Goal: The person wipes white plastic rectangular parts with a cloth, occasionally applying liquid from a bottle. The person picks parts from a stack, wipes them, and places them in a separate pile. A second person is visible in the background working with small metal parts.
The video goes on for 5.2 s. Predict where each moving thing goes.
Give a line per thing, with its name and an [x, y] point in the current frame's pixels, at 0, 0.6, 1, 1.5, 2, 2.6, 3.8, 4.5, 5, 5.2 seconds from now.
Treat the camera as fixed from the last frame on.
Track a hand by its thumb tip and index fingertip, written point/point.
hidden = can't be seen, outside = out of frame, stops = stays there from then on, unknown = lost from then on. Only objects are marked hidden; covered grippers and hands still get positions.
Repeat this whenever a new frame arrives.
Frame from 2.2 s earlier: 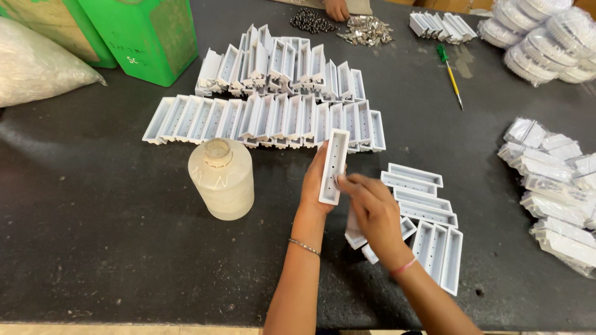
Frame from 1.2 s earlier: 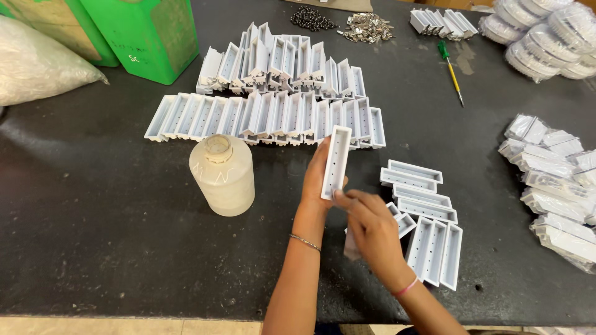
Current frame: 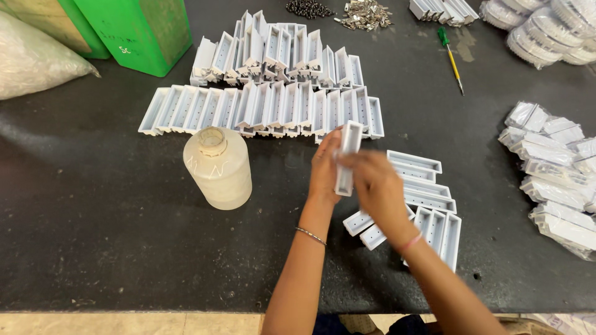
grey wiping cloth: [354, 179] [355, 213] [351, 194] [354, 208] [381, 206] [366, 203] [369, 208] [365, 201] [360, 215] [351, 243]
right hand: [355, 171]/[341, 158] [355, 192]/[340, 180] [353, 185]/[338, 171] [365, 209]/[346, 191] [380, 190]/[376, 173] [355, 171]/[359, 164] [360, 176]/[366, 178] [359, 168]/[364, 171] [350, 183]/[355, 185] [342, 211]/[347, 213]

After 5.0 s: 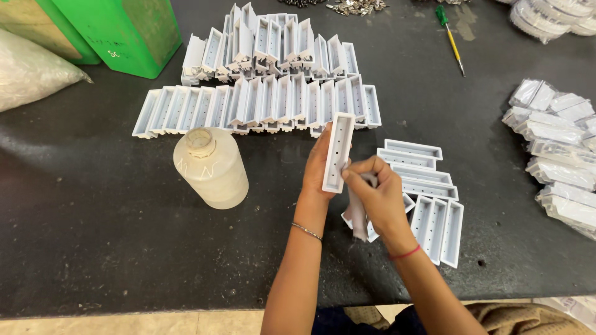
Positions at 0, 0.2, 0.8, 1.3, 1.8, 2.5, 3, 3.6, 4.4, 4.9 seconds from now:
grey wiping cloth: [359, 207] [351, 235] [367, 229] [357, 202] [369, 174] [362, 236] [354, 216] [348, 144] [401, 153] [439, 157]
white rectangular plastic part: [338, 153] [335, 150] [325, 150] [335, 149] [345, 155] [333, 147] [328, 144] [332, 92] stops
white rectangular plastic part: [359, 212] [359, 212] [359, 212] [359, 212] [359, 212] [359, 212] [359, 212] [359, 212] [359, 212] [397, 177]
left hand: [327, 127]/[342, 125] [324, 126]/[339, 126] [317, 131]/[333, 133] [319, 124]/[334, 118] [332, 126]/[348, 121] [314, 129]/[327, 120] [306, 131]/[317, 124] [298, 136]/[305, 132] [362, 164]/[350, 162] [354, 178]/[347, 180]
right hand: [347, 174]/[352, 177] [341, 203]/[345, 205] [357, 197]/[360, 195] [344, 168]/[348, 162] [359, 140]/[364, 138] [342, 208]/[346, 198] [337, 184]/[337, 169] [333, 113]/[337, 104] [386, 123]/[393, 117] [444, 126]/[444, 125]

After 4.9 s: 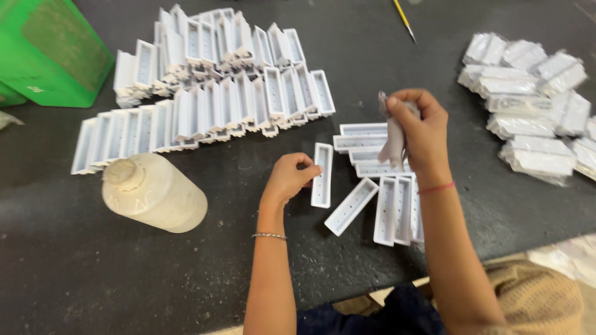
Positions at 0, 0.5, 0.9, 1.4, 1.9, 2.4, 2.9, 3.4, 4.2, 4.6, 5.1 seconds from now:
grey wiping cloth: [394, 133] [310, 171] [309, 170] [319, 159] [292, 198] [312, 168] [322, 163] [306, 195] [291, 177] [317, 168] [314, 176]
white rectangular plastic part: [322, 175] [255, 141] [256, 143] [293, 153] [252, 147] [283, 149] [307, 157] [276, 150] [251, 148] [272, 153] [285, 157]
left hand: [320, 169]/[315, 172] [236, 125]/[255, 127] [242, 128]/[255, 121] [280, 131]/[290, 123] [232, 131]/[243, 120] [264, 128]/[273, 116] [296, 132]/[304, 123] [261, 128]/[265, 119] [231, 130]/[241, 118] [256, 129]/[270, 120] [269, 133]/[281, 125]
right hand: [392, 101]/[393, 100] [301, 138]/[302, 134] [303, 138]/[304, 134] [318, 132]/[318, 120] [278, 182]/[268, 168] [311, 141]/[310, 129] [319, 137]/[316, 124] [287, 177]/[275, 171] [290, 177]/[276, 175] [310, 143]/[305, 132] [306, 152]/[295, 142]

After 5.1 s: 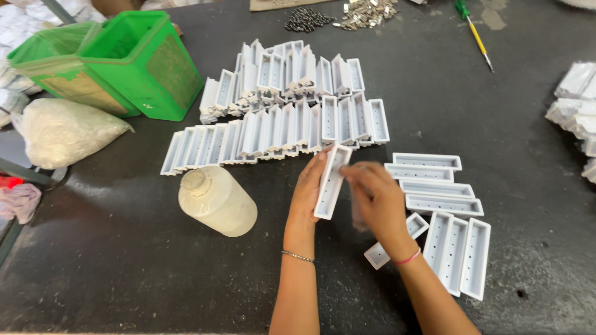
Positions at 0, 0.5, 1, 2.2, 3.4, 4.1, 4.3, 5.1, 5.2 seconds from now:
grey wiping cloth: [359, 205] [359, 212] [363, 196] [414, 169] [390, 188] [360, 194] [370, 189] [364, 202] [361, 209]
white rectangular plastic part: [332, 181] [296, 170] [289, 149] [313, 117] stops
white rectangular plastic part: hidden hidden hidden [289, 111] [317, 161] [334, 169] [348, 177] [352, 184] [351, 181]
left hand: [321, 157]/[334, 150] [278, 158]/[291, 160] [281, 145]/[280, 139] [298, 108]/[290, 102] [303, 156]/[318, 151] [320, 161]/[328, 150] [341, 167]/[347, 148] stops
right hand: [353, 180]/[344, 169] [349, 185]/[344, 177] [363, 170]/[361, 157] [440, 145]/[445, 134] [411, 160]/[412, 149] [367, 165]/[368, 154] [377, 161]/[377, 149] [360, 174]/[351, 164] [357, 181]/[344, 169]

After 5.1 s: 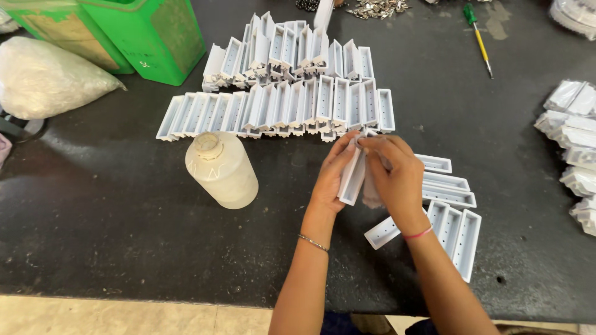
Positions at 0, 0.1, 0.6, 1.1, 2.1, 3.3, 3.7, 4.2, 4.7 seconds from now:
grey wiping cloth: [371, 184] [367, 191] [392, 229] [369, 225] [361, 230] [359, 218] [400, 232] [366, 226] [358, 241]
white rectangular plastic part: [355, 168] [354, 166] [351, 160] [351, 162] [350, 160] [356, 165] [356, 166] [350, 162] [333, 154]
left hand: [349, 149]/[355, 133] [347, 147]/[353, 133] [341, 140]/[351, 127] [339, 141]/[349, 130] [338, 141]/[346, 130] [348, 144]/[356, 135] [346, 144]/[357, 134] [338, 142]/[346, 131] [311, 140]/[315, 129]
right hand: [370, 157]/[364, 146] [365, 163]/[355, 151] [377, 199]/[366, 191] [362, 192]/[349, 181] [354, 205]/[343, 193] [354, 201]/[340, 191] [383, 197]/[367, 186] [361, 200]/[351, 188] [348, 214]/[344, 203]

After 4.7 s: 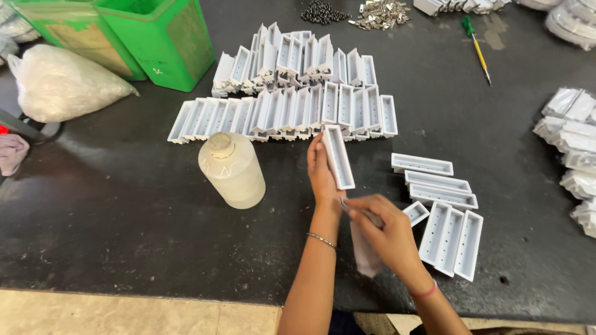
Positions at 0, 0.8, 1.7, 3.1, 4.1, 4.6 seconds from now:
grey wiping cloth: [364, 242] [343, 267] [343, 264] [382, 247] [412, 247] [437, 259]
translucent plastic bottle: [232, 171] [232, 171] [232, 171] [331, 214] [394, 201] [390, 215]
white rectangular plastic part: [338, 157] [294, 148] [306, 96] [316, 99] stops
left hand: [317, 144]/[321, 134] [285, 141]/[285, 129] [304, 85]/[300, 87] [331, 237]/[309, 189] [380, 210]/[422, 177] [384, 231]/[408, 184]
right hand: [354, 215]/[350, 204] [336, 245]/[331, 236] [336, 240]/[331, 234] [372, 220]/[375, 208] [425, 225]/[424, 211] [446, 240]/[450, 225]

